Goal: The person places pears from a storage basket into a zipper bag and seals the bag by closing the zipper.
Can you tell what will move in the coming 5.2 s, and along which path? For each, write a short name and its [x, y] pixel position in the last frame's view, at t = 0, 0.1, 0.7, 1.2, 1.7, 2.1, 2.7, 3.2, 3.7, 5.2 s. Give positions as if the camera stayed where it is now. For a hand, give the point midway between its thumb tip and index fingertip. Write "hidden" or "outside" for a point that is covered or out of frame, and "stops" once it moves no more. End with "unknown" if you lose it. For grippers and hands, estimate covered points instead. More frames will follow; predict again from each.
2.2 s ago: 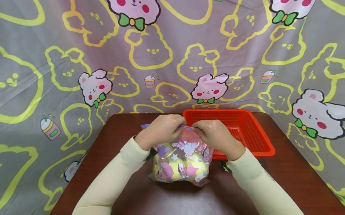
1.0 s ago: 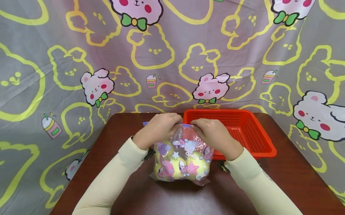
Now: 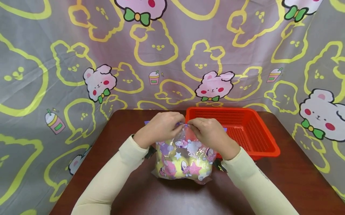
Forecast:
left hand: [184, 126] [183, 127] [178, 127] [179, 125] [177, 124] [176, 123] [177, 123] [176, 125] [173, 124] [168, 122]
right hand: [188, 126] [189, 127] [189, 128] [191, 126] [192, 126] [189, 125] [182, 124] [182, 125] [182, 126] [175, 122]

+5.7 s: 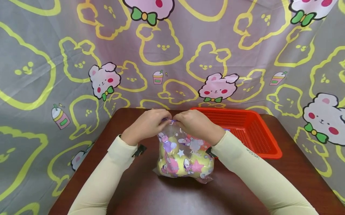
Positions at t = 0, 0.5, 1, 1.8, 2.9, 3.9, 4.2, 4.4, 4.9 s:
left hand: [170, 122] [169, 127] [167, 127] [163, 127] [164, 127] [157, 127] stops
right hand: [175, 124] [173, 128] [174, 129] [174, 130] [168, 128] [168, 129] [169, 129] [170, 129] [175, 129]

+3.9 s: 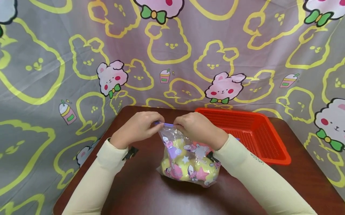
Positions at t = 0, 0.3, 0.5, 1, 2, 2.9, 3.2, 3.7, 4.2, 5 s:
printed zipper bag of pears: [189, 157] [190, 157] [190, 155] [190, 157] [192, 155] [190, 159] [185, 160] [173, 172] [167, 169] [164, 154]
left hand: [163, 127] [163, 127] [163, 126] [161, 126] [158, 125] [148, 133] [142, 136] [127, 146] [124, 137] [132, 123]
right hand: [175, 129] [176, 129] [177, 128] [181, 129] [228, 141] [232, 145] [229, 147] [221, 156] [210, 147] [193, 124]

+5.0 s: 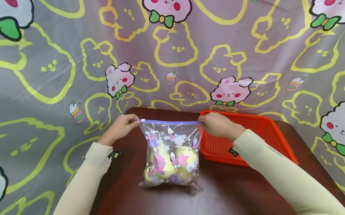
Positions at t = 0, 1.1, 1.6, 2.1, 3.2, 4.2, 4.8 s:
printed zipper bag of pears: [171, 155] [169, 153] [169, 153] [170, 153] [171, 151] [170, 149] [170, 147]
left hand: [139, 124] [142, 125] [160, 146] [167, 145] [172, 144] [155, 129] [155, 127]
right hand: [199, 126] [196, 131] [173, 149] [171, 151] [174, 151] [176, 164] unknown

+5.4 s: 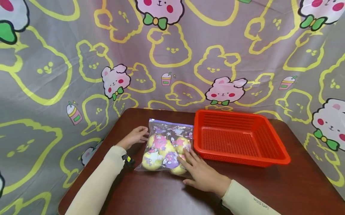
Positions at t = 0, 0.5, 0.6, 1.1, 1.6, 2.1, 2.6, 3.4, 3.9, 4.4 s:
left hand: [147, 130] [143, 135] [141, 136] [136, 125] [142, 109] [154, 99] [163, 96] [163, 98] [161, 101] [158, 104]
right hand: [181, 170] [209, 181] [214, 182] [241, 159] [249, 124] [236, 105] [230, 98] [228, 105] [235, 107] unknown

